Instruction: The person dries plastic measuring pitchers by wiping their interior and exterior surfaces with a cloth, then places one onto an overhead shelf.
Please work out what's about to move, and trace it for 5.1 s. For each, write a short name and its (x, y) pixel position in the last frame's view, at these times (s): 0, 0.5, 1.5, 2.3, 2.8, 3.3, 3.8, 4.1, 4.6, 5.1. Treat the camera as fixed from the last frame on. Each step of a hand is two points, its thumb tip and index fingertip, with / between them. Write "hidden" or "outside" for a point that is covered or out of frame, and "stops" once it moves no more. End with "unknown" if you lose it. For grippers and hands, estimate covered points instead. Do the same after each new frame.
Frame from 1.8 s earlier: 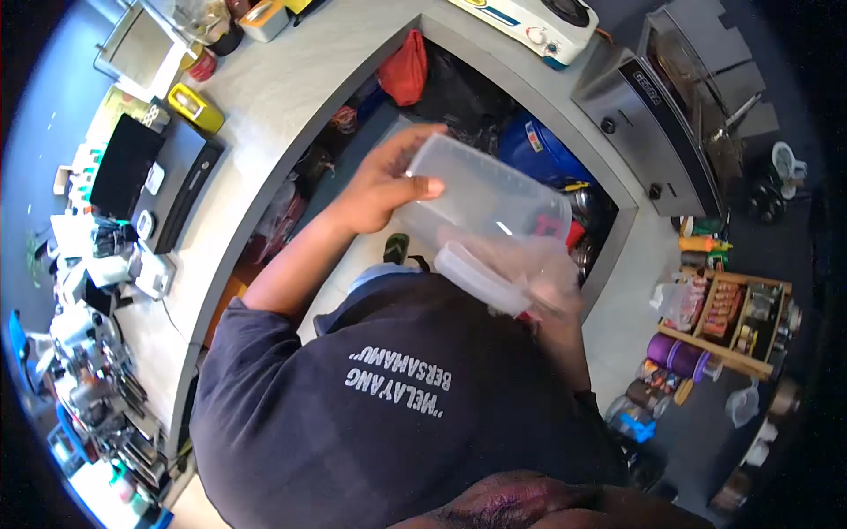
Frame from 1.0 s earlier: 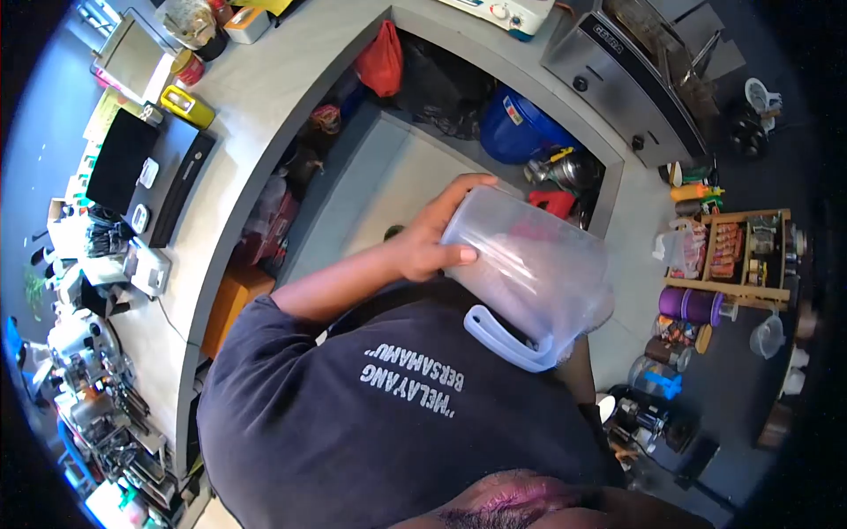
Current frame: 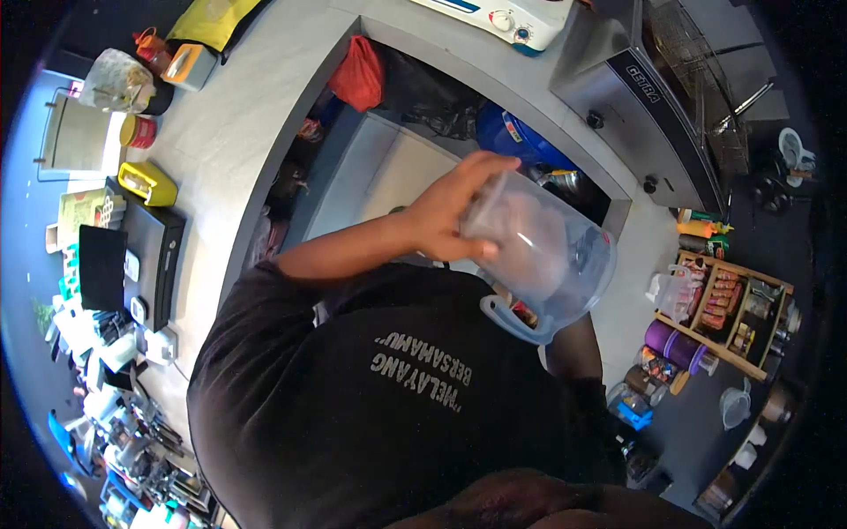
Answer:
large clear plastic measuring pitcher: (540, 251) (548, 233) (673, 326) (521, 261) (366, 221) outside outside outside outside outside
pink drying cloth: (527, 245) (626, 297) (682, 308) (620, 251) (419, 82) outside outside outside outside outside
left hand: (493, 246)/(512, 159) (504, 184)/(520, 194) (713, 299)/(718, 230) (526, 309)/(569, 162) (386, 201)/(353, 76) outside outside outside outside outside
right hand: (489, 248)/(491, 213) (596, 280)/(597, 252) (688, 301)/(686, 277) (583, 311)/(632, 207) (460, 171)/(404, 48) (499, 15)/outside outside outside outside outside

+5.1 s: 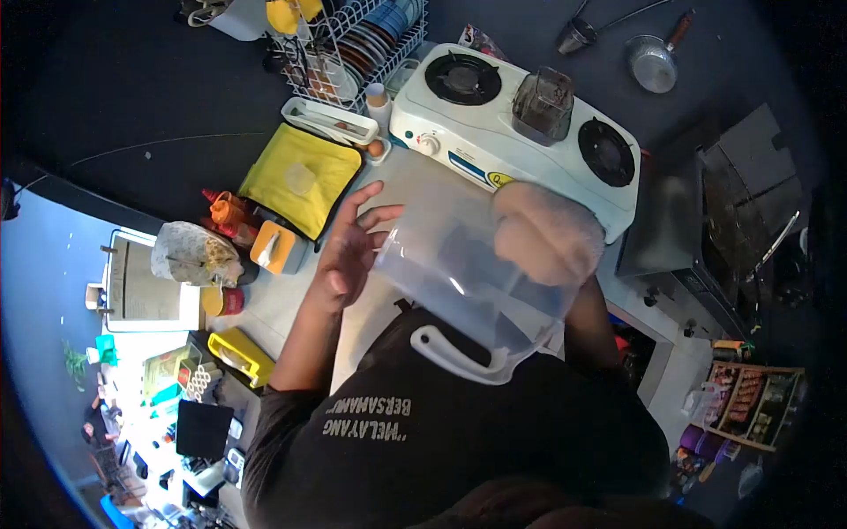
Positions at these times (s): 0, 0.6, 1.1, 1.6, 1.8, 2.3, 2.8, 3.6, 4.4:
large clear plastic measuring pitcher: (470, 264) (451, 268) (498, 267) (469, 261) (423, 256) (401, 241) (451, 291) (437, 285) (383, 231)
pink drying cloth: (545, 233) (491, 260) (476, 270) (433, 259) (425, 267) (493, 229) (454, 285) (541, 280) (587, 233)
left hand: (344, 287)/(383, 185) (399, 281)/(395, 209) (447, 312)/(416, 179) (417, 307)/(369, 184) (374, 316)/(316, 193) (402, 318)/(289, 265) (368, 269)/(391, 233) (376, 324)/(403, 258) (408, 351)/(337, 222)
right hand: (507, 252)/(518, 204) (477, 313)/(477, 282) (444, 297)/(443, 272) (407, 293)/(405, 274) (424, 290)/(425, 275) (480, 230)/(479, 222) (475, 313)/(447, 301) (495, 278)/(494, 253) (565, 244)/(566, 217)

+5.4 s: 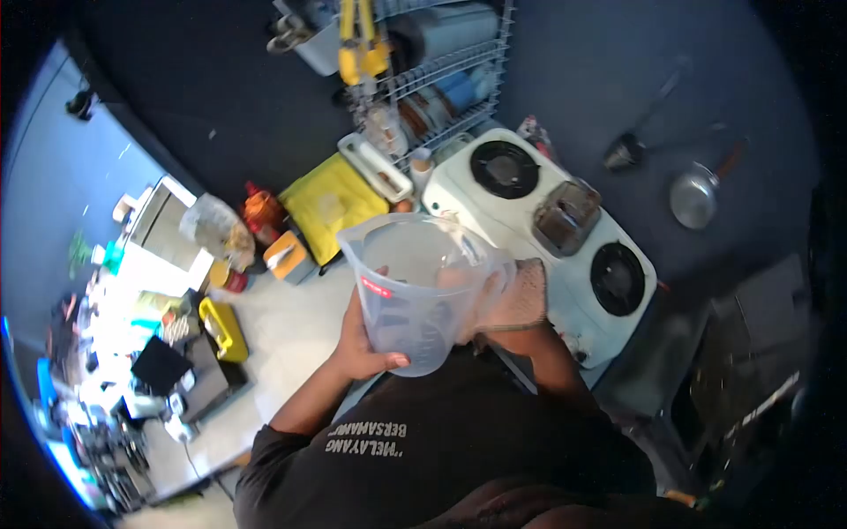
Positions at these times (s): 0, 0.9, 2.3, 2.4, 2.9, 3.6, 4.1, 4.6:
large clear plastic measuring pitcher: (417, 291) (322, 350) (329, 450) (355, 490) outside outside (536, 512) (525, 511)
pink drying cloth: (510, 298) (415, 294) (384, 502) (407, 524) outside outside outside outside
left hand: (405, 363)/(382, 269) (329, 426)/(297, 329) (333, 505)/(320, 410) outside/(352, 454) outside outside outside/(554, 479) (481, 511)/(559, 488)
right hand: (480, 315)/(483, 290) (406, 323)/(404, 291) (372, 468)/(397, 446) (398, 499)/(425, 480) outside outside outside/(513, 517) outside

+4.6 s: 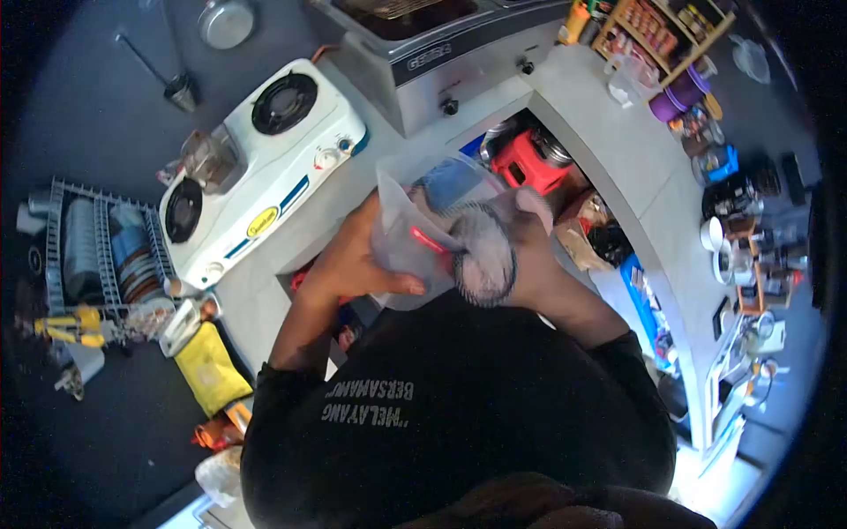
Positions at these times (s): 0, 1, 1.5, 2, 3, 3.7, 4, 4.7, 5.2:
large clear plastic measuring pitcher: (430, 231) (577, 226) (672, 230) (694, 215) (656, 105) (671, 133) (664, 178) (644, 245) (648, 274)
pink drying cloth: (479, 251) (563, 230) (643, 234) (678, 203) (746, 132) (687, 125) (687, 163) (669, 221) (676, 280)
left hand: (415, 292)/(402, 187) (539, 268)/(564, 173) (666, 224)/(650, 179) (690, 207)/(675, 164) (632, 62)/(646, 81) (663, 129)/(630, 89) (644, 188)/(605, 158) (584, 212)/(585, 199) (649, 295)/(626, 202)
right hand: (444, 263)/(450, 230) (563, 245)/(531, 228) (652, 223)/(632, 202) (669, 210)/(669, 182) (709, 123)/(705, 97) (702, 145)/(673, 98) (701, 173)/(683, 141) (681, 235)/(668, 208) (673, 306)/(651, 226)

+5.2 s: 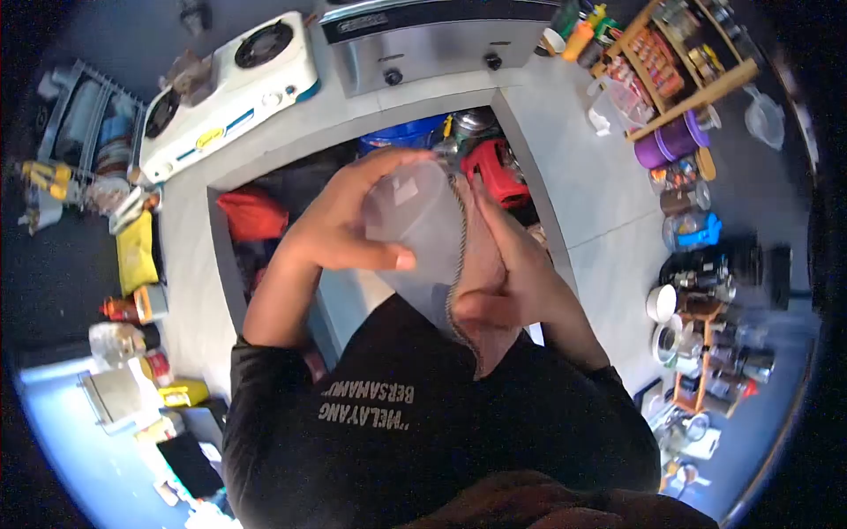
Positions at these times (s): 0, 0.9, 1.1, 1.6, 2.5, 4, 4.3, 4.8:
large clear plastic measuring pitcher: (423, 245) (576, 175) (599, 172) (644, 146) (530, 193) (781, 184) (781, 178) (778, 175)
pink drying cloth: (483, 278) (608, 223) (642, 196) (669, 191) (602, 269) (605, 278) stops
left hand: (402, 265)/(424, 152) (503, 145)/(542, 134) (548, 183)/(541, 167) (646, 216)/(614, 144) (496, 227)/(510, 162) (771, 229)/(771, 170) (781, 221)/(771, 168) (778, 216)/(775, 172)
right hand: (461, 308)/(465, 194) (583, 200)/(572, 164) (622, 174)/(616, 141) (652, 175)/(663, 139) (550, 217)/(571, 171) (599, 292)/(606, 283) (600, 288)/(608, 279) (604, 283)/(612, 273)

